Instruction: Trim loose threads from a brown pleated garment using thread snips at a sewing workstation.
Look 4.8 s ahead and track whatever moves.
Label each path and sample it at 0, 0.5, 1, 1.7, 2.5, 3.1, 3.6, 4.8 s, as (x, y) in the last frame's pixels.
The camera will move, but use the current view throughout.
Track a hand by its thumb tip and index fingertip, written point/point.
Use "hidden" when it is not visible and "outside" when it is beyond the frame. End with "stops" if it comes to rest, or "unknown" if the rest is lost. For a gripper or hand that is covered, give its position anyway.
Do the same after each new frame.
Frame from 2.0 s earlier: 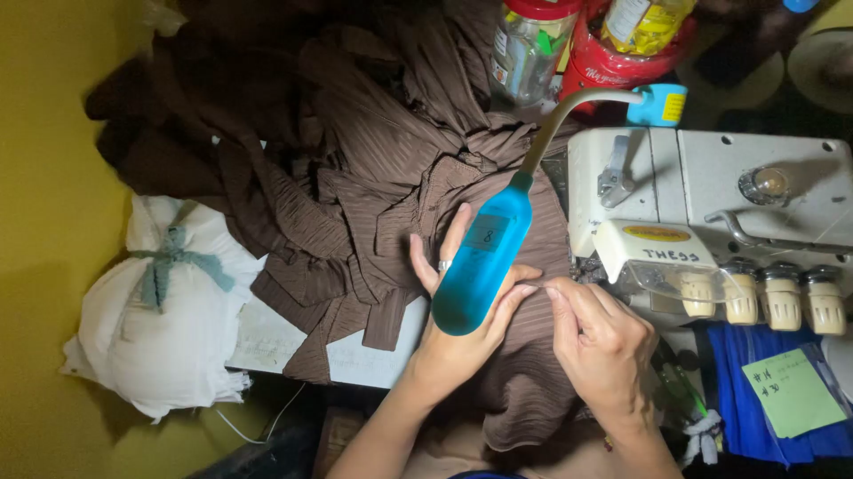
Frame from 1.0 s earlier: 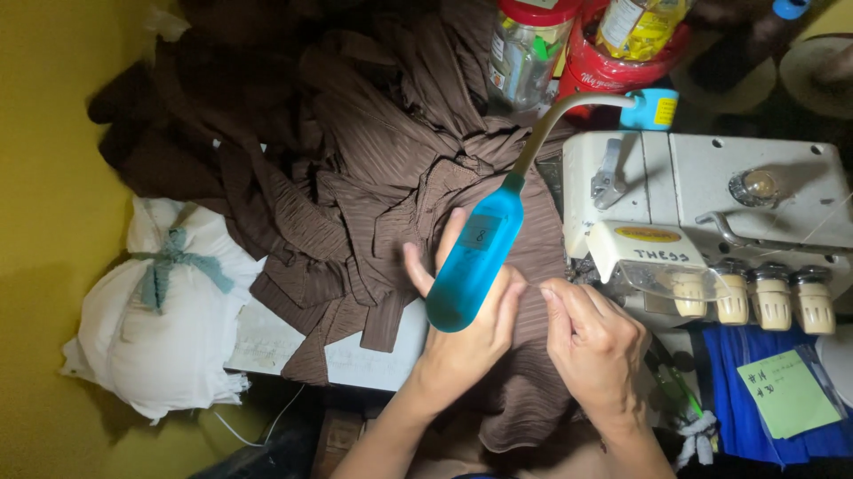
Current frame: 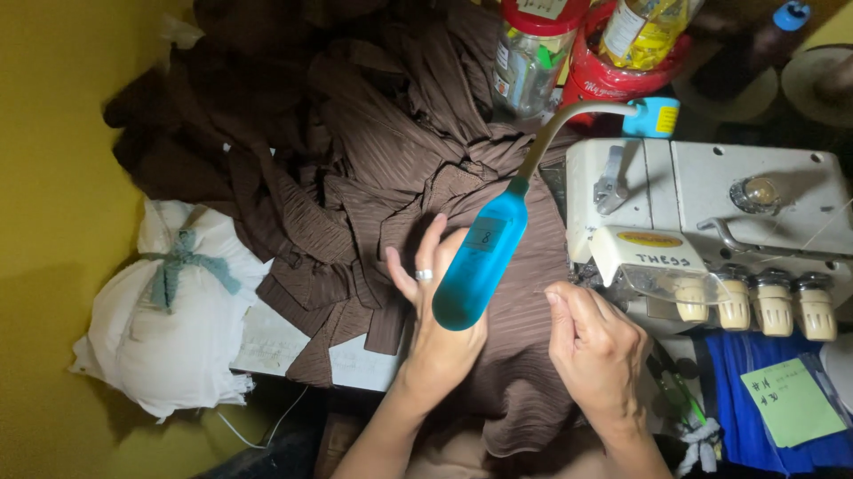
brown pleated garment: (517, 315) (525, 319) (527, 341) (532, 326) (527, 329) (516, 310) (539, 336) (532, 349)
green thread snips: (680, 389) (680, 389) (680, 389) (680, 389) (680, 389) (680, 389) hidden (623, 354)
left hand: (466, 289)/(484, 246) (505, 286)/(506, 302) (517, 319)/(519, 336) (523, 285)/(522, 297) (516, 283)/(520, 297) (457, 300)/(476, 269) (527, 309)/(551, 301) (574, 306)/(571, 304)
right hand: (558, 291)/(553, 295) (554, 292)/(553, 293) (559, 290)/(552, 293) (555, 292)/(553, 294) (555, 291)/(550, 292) (564, 307)/(558, 305) (631, 347)/(621, 330) (577, 315)/(591, 302)

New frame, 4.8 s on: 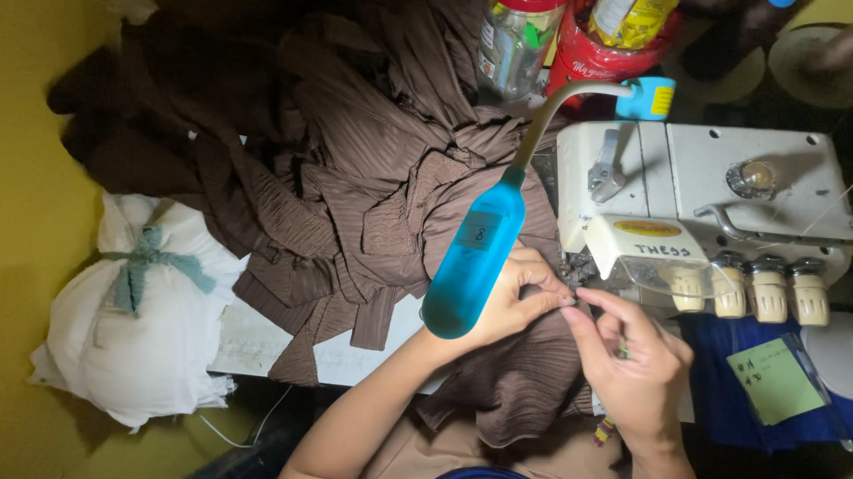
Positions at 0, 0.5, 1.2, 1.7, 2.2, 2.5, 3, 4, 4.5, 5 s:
green thread snips: (622, 349) (624, 326) (612, 335) (609, 329) (609, 328) (610, 327) (613, 343) (606, 335) (624, 345) (603, 335)
left hand: (570, 298)/(566, 296) (570, 294)/(570, 297) (573, 286)/(563, 294) (573, 281)/(565, 292) (571, 281)/(566, 290) (571, 281)/(565, 289) (570, 286)/(563, 294) (560, 284)/(551, 298) stops
right hand: (572, 307)/(587, 293) (590, 298)/(588, 298) (584, 327)/(610, 304) (581, 317)/(600, 301) (581, 315)/(599, 303) (579, 312)/(597, 303) (583, 300)/(584, 294) (574, 300)/(575, 300) (601, 312)/(596, 307) (584, 310)/(583, 306)

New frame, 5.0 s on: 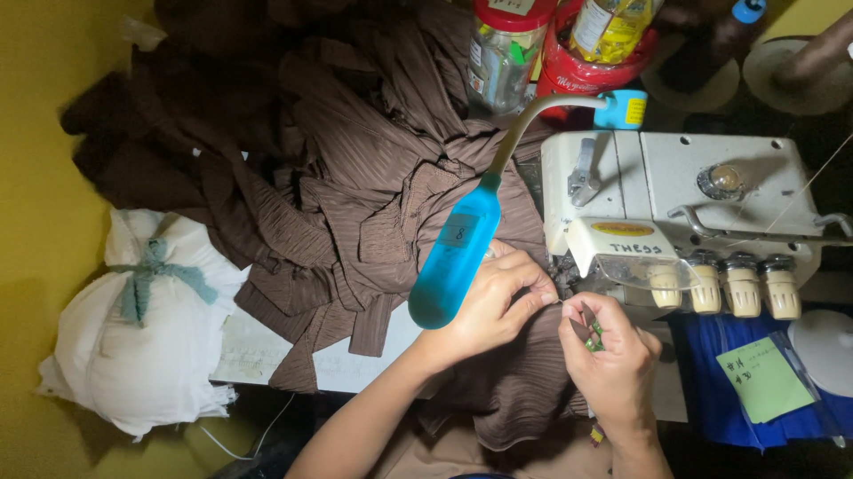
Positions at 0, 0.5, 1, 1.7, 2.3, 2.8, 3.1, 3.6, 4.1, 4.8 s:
green thread snips: (590, 333) (599, 331) (597, 342) (593, 331) (591, 328) (591, 327) (591, 326) (592, 328) (590, 327) (607, 342)
right hand: (574, 311)/(572, 308) (573, 306)/(571, 309) (572, 335)/(594, 317) (568, 322)/(590, 310) (567, 318)/(588, 308) (566, 317)/(587, 307) (566, 314)/(586, 305) (567, 317)/(587, 305) (565, 317)/(584, 303) (553, 330)/(582, 289)

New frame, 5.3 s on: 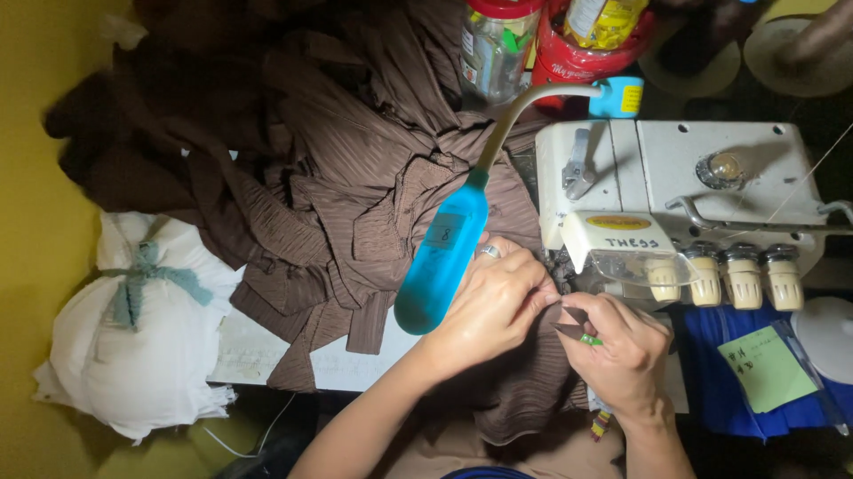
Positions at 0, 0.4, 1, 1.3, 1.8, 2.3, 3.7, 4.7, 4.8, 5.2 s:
brown pleated garment: (525, 351) (524, 348) (518, 343) (518, 343) (517, 344) (516, 345) (507, 304) (507, 292) (509, 297) (488, 304)
green thread snips: (585, 335) (596, 335) (614, 352) (619, 342) (588, 326) (596, 325) (659, 368) stops
left hand: (554, 291)/(537, 298) (552, 287)/(539, 296) (538, 282)/(530, 297) (537, 281)/(532, 297) (543, 284)/(533, 294) (540, 281)/(534, 294) (469, 342)/(458, 329) (478, 335)/(460, 325) (483, 334)/(460, 304) (524, 251)/(509, 179)
right hand: (569, 299)/(566, 308) (568, 303)/(570, 295) (597, 333)/(594, 330) (590, 311)/(584, 319) (564, 302)/(566, 304) (566, 301)/(567, 284) (839, 331)/(827, 325) unknown

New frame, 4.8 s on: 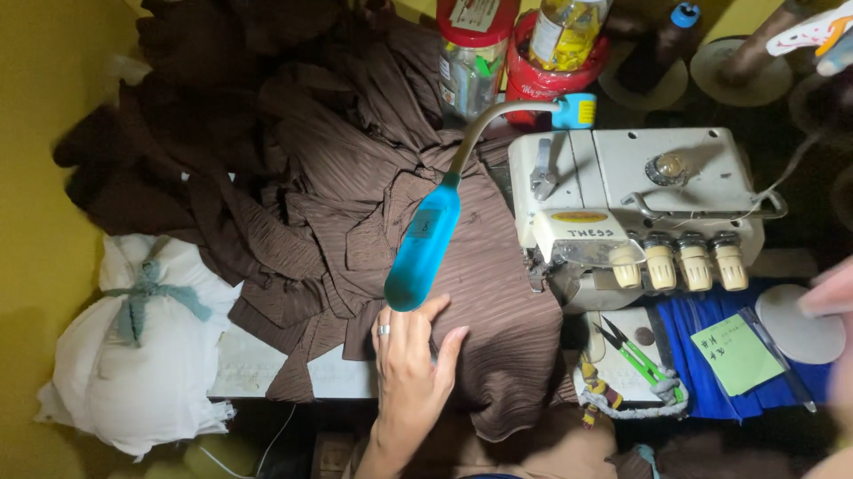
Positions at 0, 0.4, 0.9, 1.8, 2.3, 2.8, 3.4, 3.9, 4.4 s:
brown pleated garment: (486, 293) (471, 304) (475, 304) (477, 301) (478, 314) (478, 308) (487, 329) (486, 321) (484, 314)
left hand: (465, 329)/(443, 301) (500, 252)/(483, 188) outside/(511, 445) outside/(514, 447) outside (423, 436)/(435, 422) outside outside (435, 386)/(426, 350)
right hand: (758, 346)/(725, 344) (516, 362)/(535, 340) (511, 427)/(500, 401) (519, 460)/(510, 421) outside/(512, 453) (544, 458)/(540, 465) outside/(529, 462) outside/(535, 450) (527, 468)/(527, 441)

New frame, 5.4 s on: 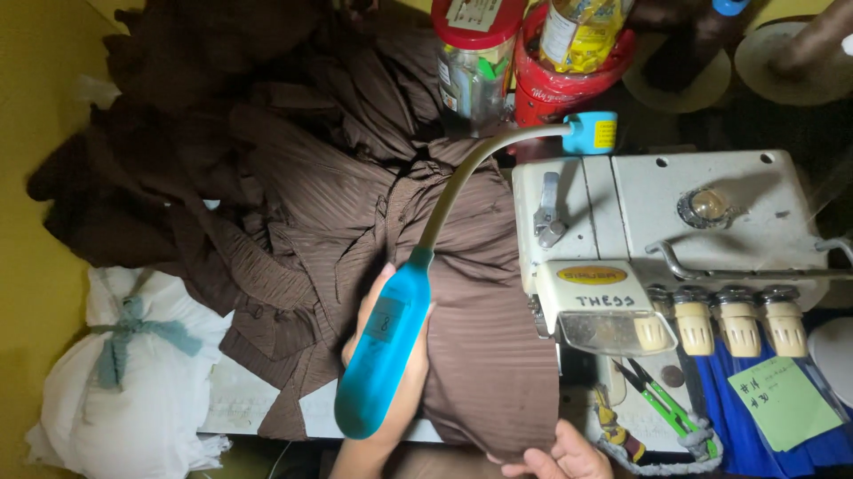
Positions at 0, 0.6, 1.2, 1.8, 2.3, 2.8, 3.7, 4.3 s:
brown pleated garment: (473, 319) (469, 279) (451, 267) (471, 311) (479, 309) (488, 375) (490, 364) (483, 367)
left hand: (441, 323)/(420, 320) (525, 361)/(515, 342) (490, 298)/(470, 271) (529, 417)/(532, 367) (505, 391)/(526, 346) outside/(522, 458) (554, 477)/(568, 456) (590, 463)/(597, 448)

